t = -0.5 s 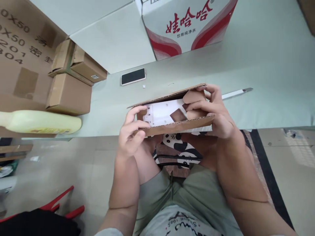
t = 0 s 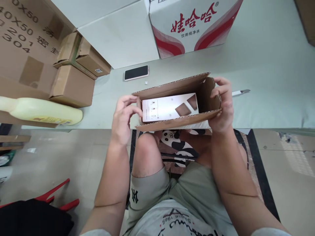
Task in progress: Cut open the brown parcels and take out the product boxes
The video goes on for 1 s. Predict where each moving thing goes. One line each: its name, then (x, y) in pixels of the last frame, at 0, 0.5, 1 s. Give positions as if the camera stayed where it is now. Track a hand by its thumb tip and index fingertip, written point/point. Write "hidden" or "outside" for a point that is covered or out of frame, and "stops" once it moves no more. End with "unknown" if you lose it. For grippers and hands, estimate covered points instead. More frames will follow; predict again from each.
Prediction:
white chocolate snack box: (170, 108) (176, 107) (181, 92)
left hand: (126, 107)/(141, 117) (169, 115)/(172, 106) (171, 108)/(175, 90)
right hand: (227, 103)/(206, 99) (219, 104)/(200, 99) (222, 102)/(201, 94)

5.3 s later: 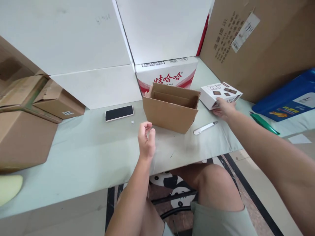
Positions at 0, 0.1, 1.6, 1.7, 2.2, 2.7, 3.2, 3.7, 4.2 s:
brown cardboard parcel: (171, 108) (171, 108) hidden (158, 110) (153, 113) (220, 87) (206, 75) (202, 67) (192, 77)
white chocolate snack box: (221, 94) (215, 91) (187, 77) (187, 77) (187, 77) (187, 77) hidden hidden hidden
left hand: (153, 127)/(152, 126) (155, 127)/(153, 126) (143, 125)/(145, 125) (142, 126)/(142, 120) (153, 127)/(149, 116) (150, 126)/(149, 118) (152, 126)/(152, 123) (147, 123)/(148, 126) (136, 128)/(136, 130)

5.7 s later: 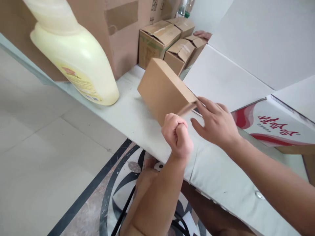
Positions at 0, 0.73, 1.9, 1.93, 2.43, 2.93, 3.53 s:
white utility knife: (261, 196) (265, 197) outside outside outside (302, 211) (266, 186)
plain brown cardboard parcel: (166, 90) (232, 153) (250, 174) (249, 173) (246, 170) (240, 173) (250, 185)
left hand: (179, 125)/(186, 133) (234, 137)/(234, 130) (250, 152)/(251, 147) (250, 152)/(251, 147) (250, 152)/(250, 143) (252, 156)/(249, 160) (265, 156)/(248, 167)
right hand: (194, 117)/(193, 101) (255, 192)/(255, 196) outside outside/(314, 207) outside (268, 197)/(267, 189) (314, 235)/(278, 205)

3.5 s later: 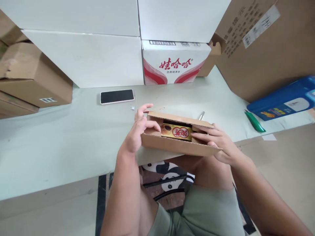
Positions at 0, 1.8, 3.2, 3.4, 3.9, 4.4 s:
plain brown cardboard parcel: (178, 133) (183, 127) stops
yellow cream puff box: (176, 132) (276, 72) (188, 38) (172, 40) (191, 45) (217, 92)
left hand: (145, 116)/(156, 129) (158, 124)/(150, 124) (165, 51)/(166, 48) (160, 45)/(156, 41) (167, 49)/(162, 42) (149, 114)/(148, 105)
right hand: (205, 142)/(190, 136) (313, 100)/(293, 83) (209, 46)/(205, 51) (189, 43)/(188, 49) (201, 61)/(200, 63) (223, 97)/(229, 97)

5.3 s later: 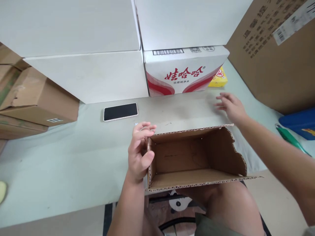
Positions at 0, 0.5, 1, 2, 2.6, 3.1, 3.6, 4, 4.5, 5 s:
plain brown cardboard parcel: (196, 159) (195, 191) outside (269, 67) (239, 83) (223, 57) hidden hidden hidden hidden
small brown parcel with white label: (42, 98) (42, 98) (42, 98) (42, 98) (42, 98) (42, 98) (42, 98) (42, 98) (46, 104) (95, 160)
left hand: (152, 153)/(153, 135) (149, 164)/(156, 146) (143, 151)/(148, 126) (147, 143)/(143, 119) (141, 146)/(143, 122) (140, 139)/(145, 121) (117, 155)/(130, 132) (37, 177)/(62, 185) outside/(46, 193) (27, 180)/(27, 179)
right hand: (219, 97)/(218, 95) (215, 205)/(239, 159) (275, 109)/outside (245, 99)/(308, 76) (234, 103)/(241, 102) (215, 89)/(217, 87) (193, 119)/(185, 111) (67, 125)/(51, 113) (60, 123)/(45, 105) (150, 162)/(142, 146)

